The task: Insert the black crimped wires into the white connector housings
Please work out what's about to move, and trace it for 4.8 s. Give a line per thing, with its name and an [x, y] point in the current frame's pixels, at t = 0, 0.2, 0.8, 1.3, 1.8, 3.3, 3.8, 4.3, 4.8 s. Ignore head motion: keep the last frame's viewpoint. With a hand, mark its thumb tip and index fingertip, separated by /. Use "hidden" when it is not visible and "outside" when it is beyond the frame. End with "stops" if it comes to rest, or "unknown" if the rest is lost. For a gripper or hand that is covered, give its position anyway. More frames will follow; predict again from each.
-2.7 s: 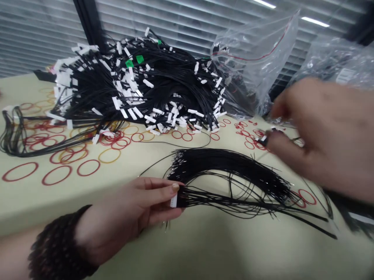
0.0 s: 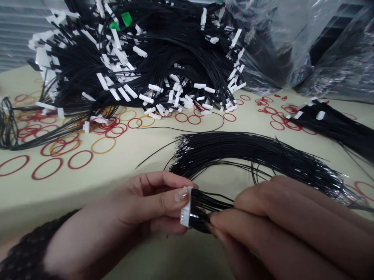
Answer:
white connector housing with black wires: [186, 208] [188, 209] [187, 204] [187, 204] [186, 210] [176, 198] [178, 199] [180, 202] [180, 201]
black crimped wire lead: [205, 219] [205, 221] [204, 216] [200, 214] [193, 218] [200, 208] [199, 208] [201, 212] [198, 213]
left hand: [190, 198]/[193, 189] [192, 201]/[195, 192] [189, 199]/[188, 184] [189, 201]/[188, 188] [195, 203]/[195, 194] [183, 188]/[184, 192] [187, 186]/[189, 194] [180, 193]/[186, 199] [183, 196]/[183, 196]
right hand: [217, 229]/[215, 228] [217, 230]/[214, 232] [224, 225]/[211, 229] [228, 219]/[216, 240] [206, 225]/[200, 235] [221, 212]/[214, 211] [222, 220]/[212, 216] [220, 213]/[213, 220] [215, 218]/[203, 227]

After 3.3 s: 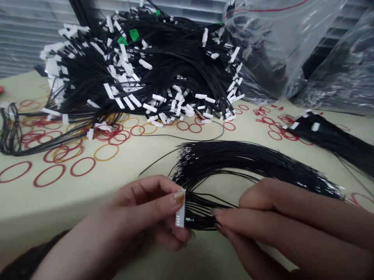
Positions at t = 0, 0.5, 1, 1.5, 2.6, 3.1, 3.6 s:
white connector housing with black wires: [181, 209] [183, 211] [184, 214] [184, 213] [181, 203] [183, 208] [187, 213]
black crimped wire lead: [205, 221] [205, 221] [206, 225] [202, 225] [212, 213] [206, 217] [205, 218]
left hand: [187, 199]/[187, 203] [192, 198]/[194, 206] [184, 204]/[190, 211] [187, 208]/[187, 208] [183, 199]/[181, 197] [186, 204]/[187, 202] [189, 208]/[192, 205]
right hand: [224, 225]/[218, 224] [226, 233]/[218, 231] [224, 227]/[217, 234] [219, 231]/[208, 240] [228, 211]/[222, 222] [224, 216]/[213, 227] [221, 212]/[220, 231]

